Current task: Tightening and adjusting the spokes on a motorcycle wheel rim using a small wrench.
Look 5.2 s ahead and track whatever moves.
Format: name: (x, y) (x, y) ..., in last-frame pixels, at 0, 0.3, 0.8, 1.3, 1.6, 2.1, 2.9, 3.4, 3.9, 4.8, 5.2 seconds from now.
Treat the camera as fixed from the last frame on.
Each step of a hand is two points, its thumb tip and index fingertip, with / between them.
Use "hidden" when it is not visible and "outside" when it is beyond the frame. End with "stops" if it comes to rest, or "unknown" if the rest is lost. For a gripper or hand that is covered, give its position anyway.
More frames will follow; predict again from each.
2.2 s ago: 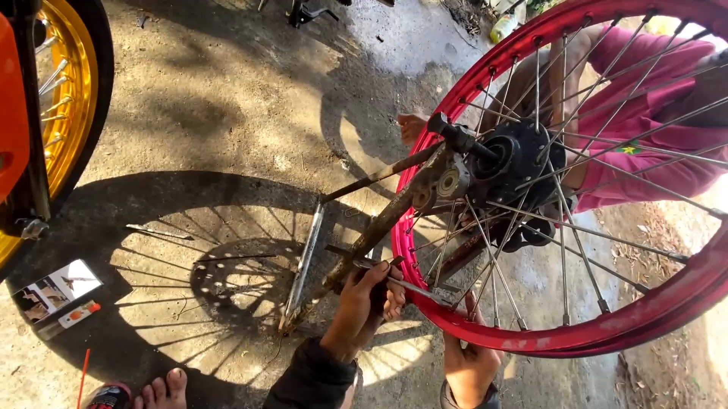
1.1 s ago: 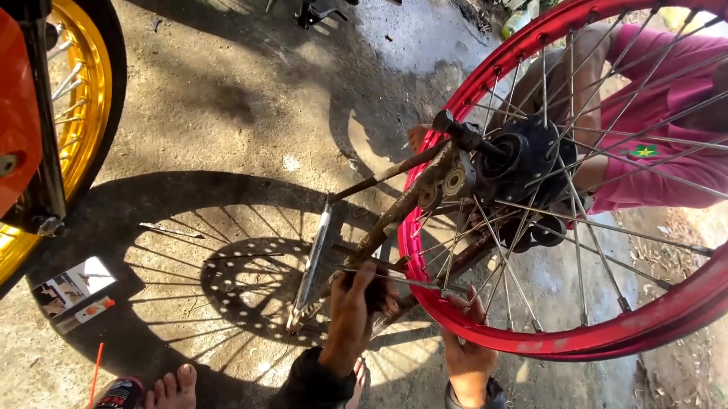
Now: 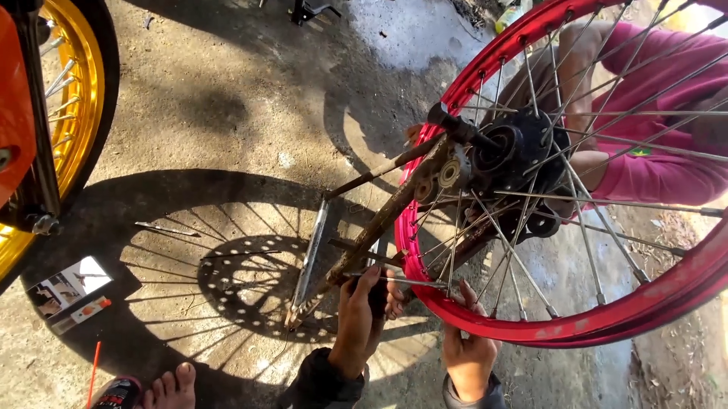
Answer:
small silver spoke wrench: (398, 281) (397, 283) (454, 313) (398, 279) (406, 288) (434, 293) (412, 282) (414, 307) (407, 278) (422, 282) (424, 276)
left hand: (373, 271)/(392, 273) (370, 272)/(390, 278) (465, 308)/(457, 311) (369, 270)/(384, 271) (391, 280)/(405, 289) (442, 295)/(440, 297) (390, 263)/(406, 291) (418, 311)/(425, 302) (389, 264)/(404, 276) (407, 260)/(426, 274) (404, 254)/(422, 272)
right hand: (449, 313)/(457, 293) (446, 314)/(452, 300) (457, 317)/(451, 286) (439, 314)/(461, 286) (440, 322)/(465, 294) (443, 324)/(448, 310) (452, 317)/(469, 292) (447, 320)/(467, 294) (445, 319)/(475, 296) (467, 326)/(477, 310) (469, 328)/(480, 310)

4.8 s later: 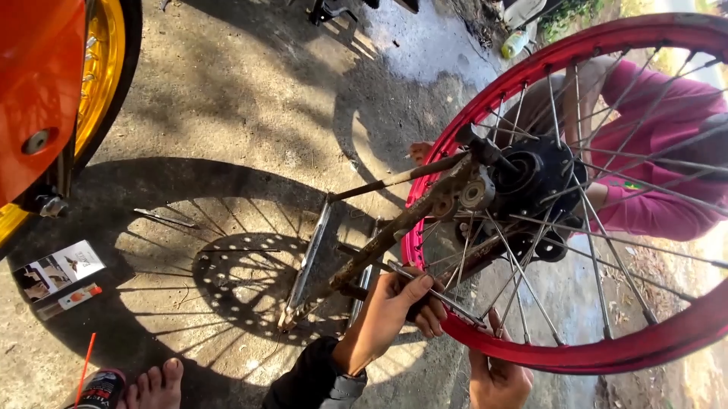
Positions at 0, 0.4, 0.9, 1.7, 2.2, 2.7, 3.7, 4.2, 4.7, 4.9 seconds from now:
small silver spoke wrench: (438, 297) (438, 290) (472, 341) (433, 285) (479, 341) (426, 282) (460, 328) (427, 320) stops
red spoked motorcycle wheel rim with black hub: (562, 190) (561, 183) (567, 186) (558, 185) (572, 188) (565, 188) (567, 193) (551, 206) (552, 205) (544, 203)
left hand: (426, 274)/(442, 289) (421, 267)/(436, 287) (477, 330)/(473, 324) (413, 261)/(428, 277) (460, 321)/(469, 319) (401, 262)/(419, 276) (498, 357)/(470, 326) (430, 334)/(434, 322) (426, 342)/(437, 330) (429, 326)/(430, 315)
right hand: (470, 343)/(482, 328) (471, 344)/(483, 328) (465, 344)/(483, 324) (467, 335)/(477, 319) (459, 330)/(476, 313) (463, 330)/(483, 311) (452, 336)/(477, 316) (455, 337)/(453, 312) (444, 334)/(448, 313) (440, 334)/(445, 313)

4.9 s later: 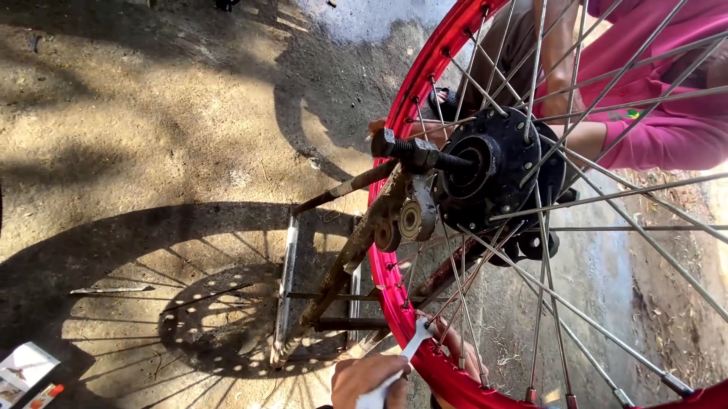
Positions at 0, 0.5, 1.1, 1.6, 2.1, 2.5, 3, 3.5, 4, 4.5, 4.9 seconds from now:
small silver spoke wrench: (400, 362) (443, 350) (457, 357) (428, 387) (407, 364) (430, 376) outside (410, 335) (440, 400) (379, 335) (380, 350)
red spoked motorcycle wheel rim with black hub: (535, 176) (539, 173) (551, 176) (550, 176) (545, 173) (550, 173) (557, 176) (550, 179) (550, 166) (554, 182) (550, 180)
left hand: (406, 374)/(404, 361) (429, 359)/(439, 322) (433, 381)/(422, 366) outside/(461, 387) (407, 374)/(419, 359) (440, 400)/(442, 374) outside/(448, 407) (384, 315)/(405, 331) outside/(453, 400) (349, 328)/(372, 332) (363, 347)/(385, 346)
right hand: (433, 356)/(436, 329) (451, 361)/(460, 336) (482, 350)/(466, 322) (438, 356)/(455, 334) (437, 349)/(455, 328) (443, 341)/(458, 317) (448, 353)/(470, 330) (448, 371)/(477, 346) (473, 353)/(460, 319) (435, 366)/(467, 336) (432, 360)/(451, 333)

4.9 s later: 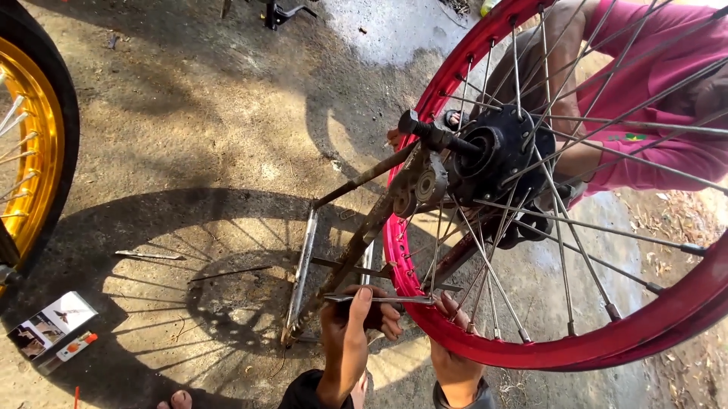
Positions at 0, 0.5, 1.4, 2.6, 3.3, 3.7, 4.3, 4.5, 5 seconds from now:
small silver spoke wrench: (381, 299) (383, 298) (400, 291) (416, 296) (380, 281) (382, 297) (395, 296) (407, 301) (388, 290)
left hand: (367, 294)/(386, 298) (371, 295)/(386, 297) (380, 274)/(403, 285) (397, 275)/(416, 289) (352, 277)/(379, 278) (379, 316)/(368, 289) (368, 311)/(385, 295) (377, 311)/(392, 300) (359, 286)/(369, 280)
right hand: (428, 326)/(446, 301) (430, 325)/(445, 306) (438, 328)/(462, 301) (447, 337)/(477, 304) (445, 331)/(475, 297) (446, 328)/(473, 296) (444, 324)/(469, 299) (428, 322)/(451, 290) (430, 317)/(443, 291)

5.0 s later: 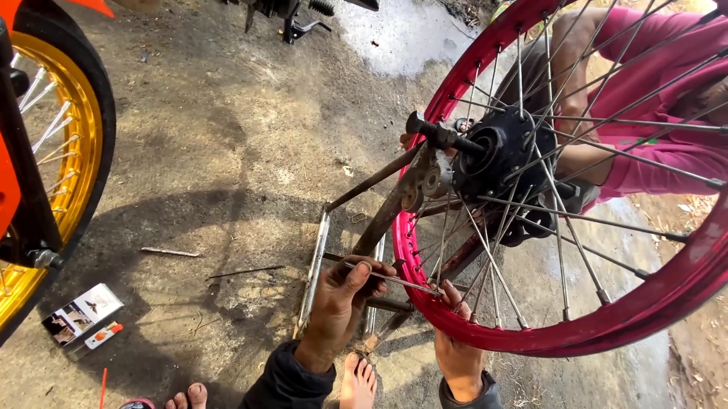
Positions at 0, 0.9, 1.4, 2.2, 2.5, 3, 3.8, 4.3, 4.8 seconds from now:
small silver spoke wrench: (392, 278) (393, 290) (397, 295) (398, 306) (396, 299) (405, 310) (405, 296) (435, 302) (401, 293)
left hand: (366, 274)/(375, 269) (361, 278)/(373, 266) (365, 284)/(381, 286) (391, 308)/(393, 304) (379, 296)/(386, 293) (408, 312)/(408, 305) (378, 282)/(389, 287) (448, 303)/(438, 295) (370, 280)/(373, 280)
right hand: (434, 313)/(446, 288) (442, 319)/(454, 296) (445, 324)/(453, 303) (446, 323)/(460, 298) (448, 324)/(457, 300) (450, 321)/(462, 294) (440, 331)/(458, 302) (442, 327)/(467, 297) (450, 328)/(464, 310)

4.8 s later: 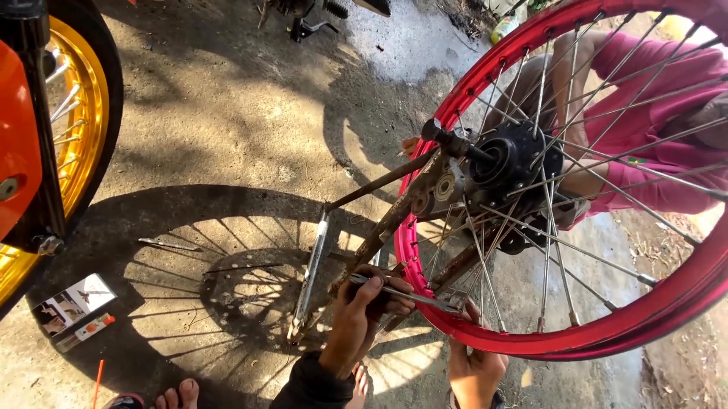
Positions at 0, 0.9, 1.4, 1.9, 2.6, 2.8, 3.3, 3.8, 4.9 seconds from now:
small silver spoke wrench: (407, 294) (437, 345) (413, 303) (396, 288) (417, 316) (424, 326) (395, 295) (405, 302) (410, 293)
left hand: (377, 281)/(380, 281) (457, 360)/(456, 346) (385, 285)/(399, 289) (371, 281)/(380, 278) (416, 316)/(414, 311) (436, 339)/(427, 319) (366, 285)/(371, 288) (378, 293)/(391, 293) (380, 279)/(386, 280)
right hand: (452, 330)/(465, 313) (451, 328)/(470, 303) (455, 338)/(464, 322) (455, 329)/(462, 314) (449, 330)/(473, 309) (443, 331)/(467, 308) (441, 327)/(463, 299) (443, 329)/(459, 298) (445, 324)/(466, 297)

